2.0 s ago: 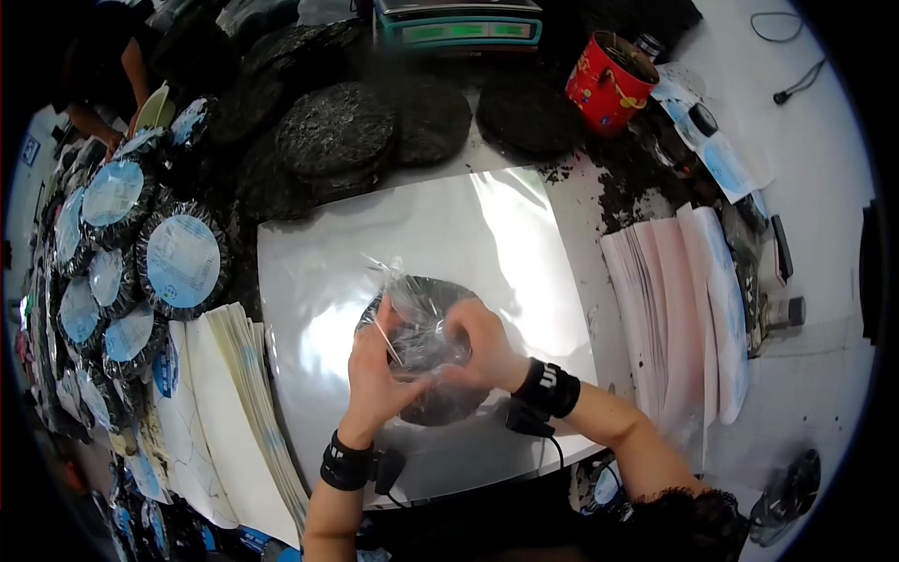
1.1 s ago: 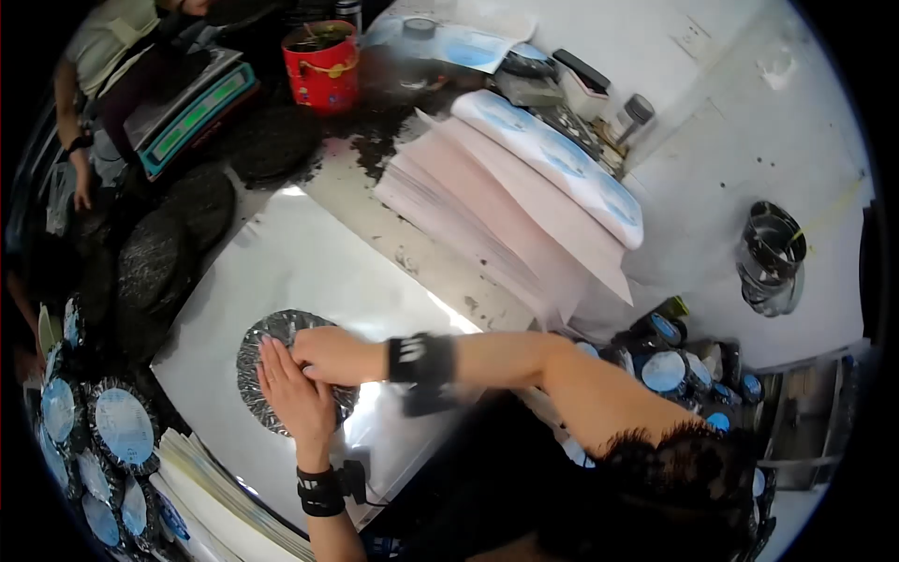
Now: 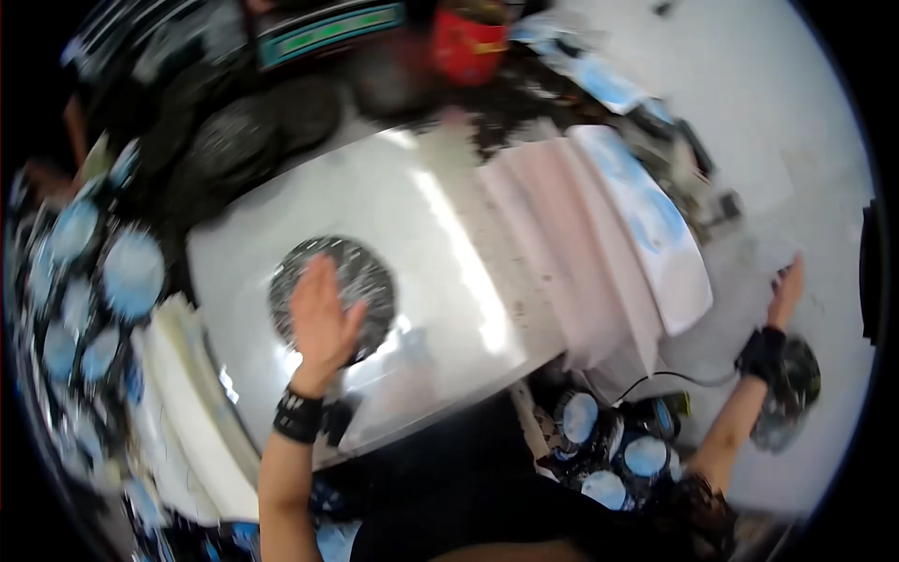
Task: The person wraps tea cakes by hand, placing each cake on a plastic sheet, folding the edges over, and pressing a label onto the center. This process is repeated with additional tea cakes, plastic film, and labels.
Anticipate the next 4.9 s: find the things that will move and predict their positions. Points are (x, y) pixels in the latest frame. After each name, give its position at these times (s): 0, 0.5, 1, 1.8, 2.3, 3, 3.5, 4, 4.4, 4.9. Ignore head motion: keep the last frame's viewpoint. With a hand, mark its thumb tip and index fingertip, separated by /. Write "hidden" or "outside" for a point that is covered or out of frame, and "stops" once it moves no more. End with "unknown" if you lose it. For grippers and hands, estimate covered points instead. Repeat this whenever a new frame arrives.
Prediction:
dark round tea cake: (333, 299) (318, 287) (332, 300) (25, 266) hidden hidden hidden hidden hidden hidden
dark round tea cake: hidden (299, 98) (299, 98) (313, 248) (273, 273) (298, 289) (306, 310) (295, 308) (309, 299) (304, 310)
clear plastic film sheet: (333, 299) (318, 287) (332, 300) (25, 266) hidden hidden hidden hidden hidden hidden
clear plastic film sheet: hidden hidden hidden (319, 292) (319, 292) (324, 306) (332, 319) (333, 315) (340, 292) (333, 296)
round light blue label: (462, 269) (326, 286) (333, 301) (22, 266) hidden hidden hidden hidden hidden hidden
left hand: (354, 302)/(325, 261) (361, 309)/(350, 279) (283, 315)/(260, 299) (214, 319)/(211, 301) (275, 336)/(254, 313) (344, 371)/(274, 315) (241, 416)/(230, 398) (266, 439)/(264, 429) (355, 334)/(310, 294) (320, 299)/(301, 305)
right hand: (770, 258)/(773, 247) (355, 283)/(343, 250) (303, 336)/(287, 285) (354, 220)/(353, 203) (315, 353)/(295, 293) (315, 341)/(305, 276) (309, 341)/(303, 275) (310, 340)/(301, 275) (327, 317)/(310, 281) (312, 270)/(343, 271)

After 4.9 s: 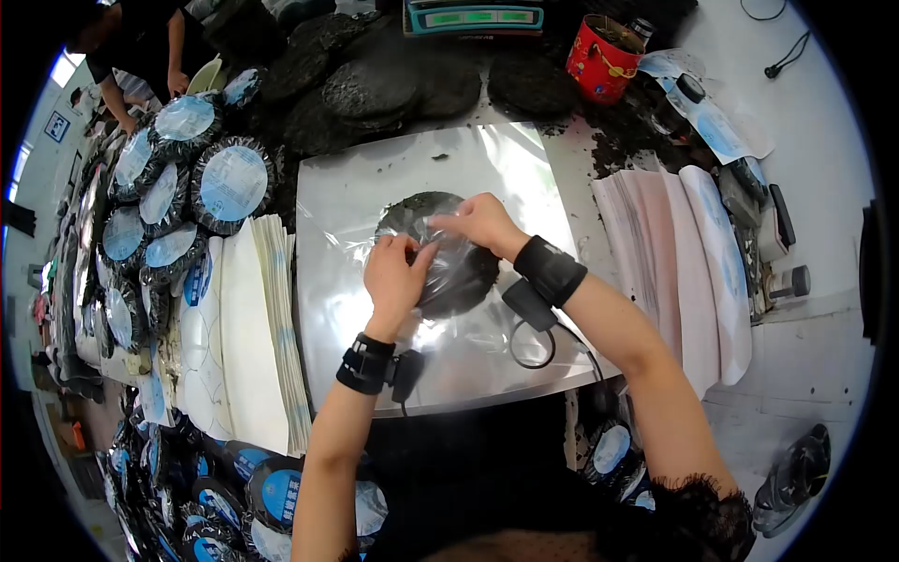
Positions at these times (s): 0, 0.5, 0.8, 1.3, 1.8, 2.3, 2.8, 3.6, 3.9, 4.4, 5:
dark round tea cake: (437, 254) (445, 253) (429, 237) (388, 238) (419, 200) (431, 231) (460, 242) (455, 246) (443, 240) (441, 244) (234, 170)
clear plastic film sheet: (437, 260) (438, 264) (437, 256) (435, 240) (438, 244) (438, 258) (438, 264) (436, 264) (437, 266) (438, 267) (237, 165)
round light blue label: hidden hidden hidden hidden hidden hidden hidden (529, 213) (445, 238) (436, 251) (228, 176)
left hand: (433, 256)/(412, 256) (437, 305)/(403, 259) (407, 267)/(399, 241) (455, 288)/(414, 238) (449, 272)/(426, 213) (441, 257)/(430, 225) (465, 271)/(451, 224) (462, 266)/(451, 231) (460, 273)/(462, 247) (383, 271)/(367, 249) (200, 236)/(201, 232)
right hand: (433, 227)/(461, 236) (428, 214)/(446, 218) (480, 324)/(517, 278) (439, 243)/(459, 191) (426, 255)/(433, 219) (434, 230)/(440, 200) (548, 255)/(554, 249) (518, 264)/(532, 218) (479, 223)/(459, 201) (411, 282)/(405, 228) (520, 101)/(555, 65)

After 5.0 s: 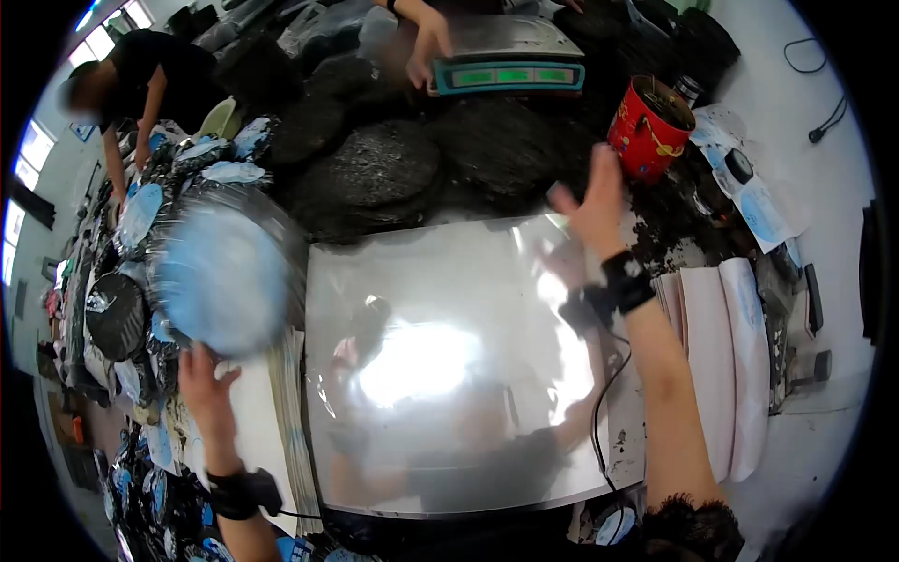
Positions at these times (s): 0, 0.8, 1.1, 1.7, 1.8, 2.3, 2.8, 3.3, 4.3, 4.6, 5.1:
ragged dark tea cake: (499, 148) (449, 358) (445, 367) (437, 378) (435, 381) (438, 380) (439, 375) (445, 370) (461, 371) stops
left hand: (195, 351)/(197, 337) (364, 369)/(342, 336) (406, 373)/(377, 338) (366, 490)/(365, 483) (366, 492)/(365, 485) (448, 403)/(431, 376) (438, 392)/(408, 359) (458, 409)/(433, 343) (466, 387)/(460, 338) (484, 387)/(462, 338) (484, 388)/(458, 337)
right hand: (556, 190)/(599, 147) (536, 368)/(550, 312) (482, 364)/(513, 318) (422, 415)/(415, 362) (422, 418)/(416, 363) (447, 483)/(448, 420) (465, 397)/(483, 352) (448, 374)/(460, 338) (470, 386)/(474, 375) (694, 317)/(712, 316) (802, 290)/(801, 299)

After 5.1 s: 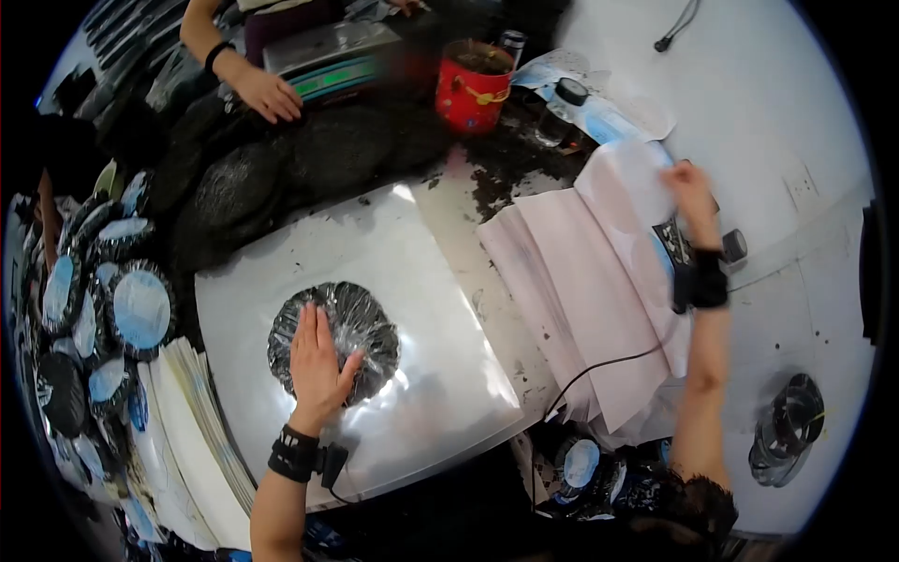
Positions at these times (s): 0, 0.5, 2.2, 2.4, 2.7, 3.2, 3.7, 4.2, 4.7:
ragged dark tea cake: (333, 344) (325, 344) (70, 308) stops
wrapped cake with bright blue label: hidden hidden hidden (650, 154) (632, 145) (229, 296) (75, 324) hidden hidden
clear plastic film sheet: (333, 344) (321, 344) (70, 308) stops
round light blue label: hidden (336, 334) (68, 306) stops
left hand: (355, 351)/(317, 311) (349, 356)/(333, 325) unknown
right hand: (665, 175)/(668, 184) (346, 383)/(334, 331) unknown

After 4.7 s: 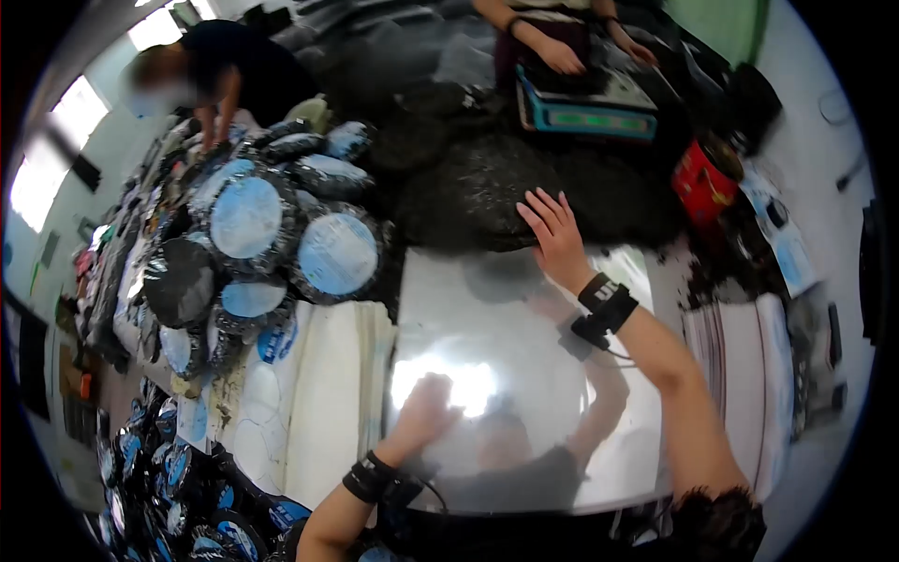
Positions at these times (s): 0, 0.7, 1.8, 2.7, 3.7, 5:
glossy dark tea cake: (485, 183) (521, 375) (531, 364) (530, 367) (530, 373) (527, 376)
left hand: (461, 404)/(457, 382) (509, 378)/(478, 346) (433, 490)/(434, 482) (548, 409)/(541, 372) (547, 380)/(534, 346) (557, 397)/(550, 352)
right hand: (535, 243)/(521, 206) (566, 378)/(591, 341) (510, 422)/(520, 359) (538, 409)/(556, 358) (540, 365)/(548, 347) (762, 459)/(775, 451)

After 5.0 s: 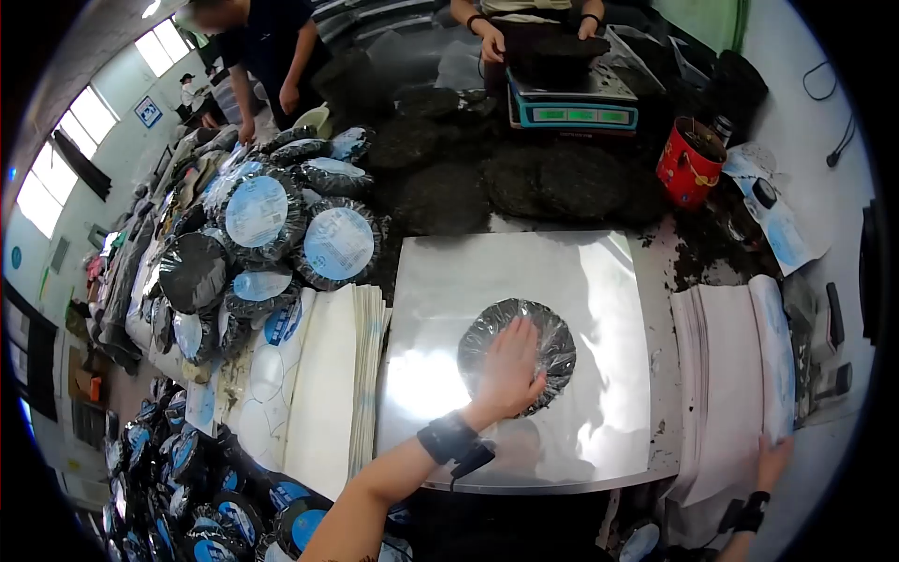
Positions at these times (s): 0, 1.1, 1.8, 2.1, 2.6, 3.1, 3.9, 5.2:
glossy dark tea cake: (515, 357) (517, 359) (515, 355) (515, 353) (495, 378) (463, 398) hidden hidden
dark round tea cake: (579, 183) (579, 183) (579, 183) (579, 183) (588, 178) (551, 307) (535, 321) (522, 346)
clear plastic film sheet: (515, 357) (517, 359) (515, 355) (515, 353) (495, 378) (463, 398) hidden hidden
round light blue label: hidden hidden (522, 345) (513, 352) (494, 376) (461, 396) hidden hidden
left hand: (541, 372)/(532, 328) (547, 372)/(530, 327) (547, 390)/(550, 354) (457, 347)/(436, 316) (449, 369)/(442, 361) (417, 397)/(415, 389) (513, 321)/(484, 294) (454, 439)/(435, 400)

